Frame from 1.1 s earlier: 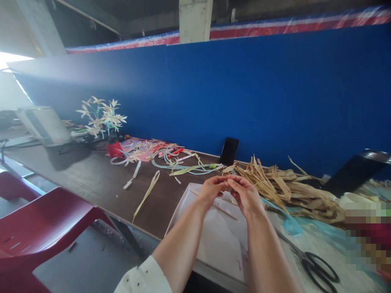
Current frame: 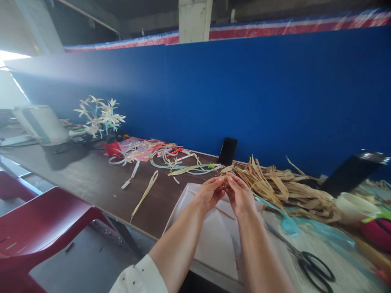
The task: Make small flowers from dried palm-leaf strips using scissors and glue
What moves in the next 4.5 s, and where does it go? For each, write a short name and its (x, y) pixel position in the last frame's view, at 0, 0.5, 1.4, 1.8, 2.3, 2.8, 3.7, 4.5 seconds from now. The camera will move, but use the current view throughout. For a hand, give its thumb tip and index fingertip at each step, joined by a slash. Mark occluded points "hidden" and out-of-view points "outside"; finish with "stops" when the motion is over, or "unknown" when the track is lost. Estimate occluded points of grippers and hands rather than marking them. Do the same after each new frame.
wide pale green palm leaf: (182, 171) (182, 171) (182, 171) (182, 171) (182, 171) (182, 171) (182, 171) (195, 167)
small palm-leaf petal piece: (225, 182) (226, 182) (225, 183) (225, 183) (225, 182) (222, 181) (214, 169) hidden
left hand: (223, 178)/(225, 178) (228, 181)/(224, 181) (227, 184)/(224, 181) (227, 181)/(225, 181) (228, 182)/(226, 182) (224, 178)/(222, 179) (215, 167)/(215, 170) (188, 166)/(189, 166)

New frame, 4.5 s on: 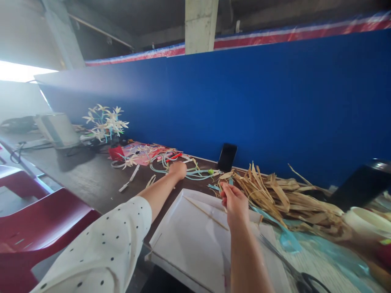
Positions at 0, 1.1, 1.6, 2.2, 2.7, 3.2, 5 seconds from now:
wide pale green palm leaf: (191, 173) (211, 181) (222, 189) (223, 187) (222, 187) (220, 186) (300, 177)
left hand: (185, 171)/(187, 172) (212, 177)/(212, 180) (221, 187)/(221, 195) (220, 190)/(222, 191) (219, 190)/(221, 192) (217, 191)/(219, 192) (212, 183)/(213, 184)
right hand: (223, 183)/(221, 184) (228, 184)/(229, 183) (223, 185)/(221, 185) (223, 188)/(221, 185) (223, 190)/(222, 186) (221, 191)/(219, 187) (287, 188)/(288, 186)

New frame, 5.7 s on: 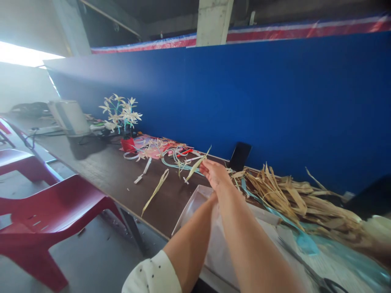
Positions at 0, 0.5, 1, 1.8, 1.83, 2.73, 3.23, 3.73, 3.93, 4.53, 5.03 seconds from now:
black-handled scissors: (316, 278) (316, 278) (316, 278) (316, 278) (316, 278) (316, 278) (318, 280) (337, 279) (298, 222) (245, 196) (240, 197)
wide pale green palm leaf: (197, 165) (191, 176) stops
narrow pale palm-leaf strip: (232, 185) (239, 191) (233, 182) (244, 190) (244, 190) (248, 191) (246, 189) (246, 183) (242, 179) (230, 170) (233, 172)
right hand: (204, 159)/(203, 160) (253, 178)/(252, 175) (242, 191)/(238, 193) (261, 190)/(265, 183) (260, 190)/(264, 183) (310, 218)/(304, 207) outside/(332, 291) (333, 286)/(322, 259) (300, 230)/(293, 211) (241, 195)/(239, 190) (236, 199)/(235, 192)

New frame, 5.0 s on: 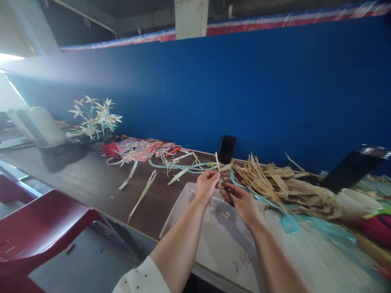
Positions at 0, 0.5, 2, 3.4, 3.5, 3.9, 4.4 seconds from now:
narrow pale palm-leaf strip: (218, 166) (218, 166) (217, 166) (225, 169) (225, 169) (226, 169) (217, 169)
left hand: (220, 173)/(220, 176) (219, 173)/(218, 177) (221, 174)/(220, 177) (226, 178)/(224, 181) (226, 179)/(224, 182) (225, 179)/(226, 181) (219, 173)/(218, 175)

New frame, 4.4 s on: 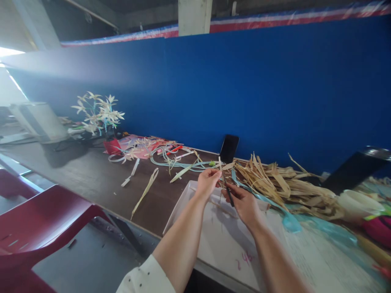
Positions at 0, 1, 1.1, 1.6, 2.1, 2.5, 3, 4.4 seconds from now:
black-handled scissors: (227, 189) (226, 190) (226, 190) (227, 190) (232, 190) (233, 190) (233, 189) (241, 188)
narrow pale palm-leaf strip: (220, 168) (220, 169) (220, 169) (219, 169) (224, 172) (226, 173) (226, 174) (220, 181)
left hand: (222, 172)/(221, 174) (221, 172)/(220, 174) (221, 172)/(220, 174) (221, 172)/(220, 174) (225, 175)/(224, 178) stops
right hand: (224, 192)/(223, 184) (223, 192)/(222, 183) (223, 191)/(222, 183) (223, 190)/(222, 184) (226, 189)/(226, 182) (228, 187)/(227, 183) (228, 189)/(226, 188) (237, 187)/(237, 182)

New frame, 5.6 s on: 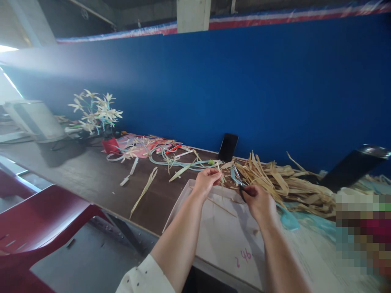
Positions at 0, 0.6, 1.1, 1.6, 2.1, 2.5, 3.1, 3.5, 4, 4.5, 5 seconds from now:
black-handled scissors: (240, 186) (244, 188) (248, 189) (244, 189) (249, 190) (275, 184) (284, 223) stops
narrow pale palm-leaf strip: (219, 172) (221, 173) (222, 175) (223, 176) (222, 177) (222, 179) (223, 180) (223, 176) (228, 181) (229, 180) (220, 171)
left hand: (223, 173)/(220, 173) (224, 176)/(224, 174) (225, 176)/(225, 175) (225, 176)/(224, 176) (224, 177)/(224, 177) (223, 180)/(224, 179) (225, 179)/(225, 179) (225, 175)/(226, 177) (226, 181)/(230, 182) (230, 178)/(230, 179) (223, 172)/(223, 174)
right hand: (241, 190)/(244, 190) (247, 194)/(248, 191) (252, 193)/(252, 187) (247, 195)/(249, 193) (251, 192)/(253, 191) (276, 190)/(279, 189) (289, 213)/(288, 217) (237, 166)/(235, 167) (229, 175)/(231, 174) (234, 173)/(233, 176) (242, 177)/(240, 179)

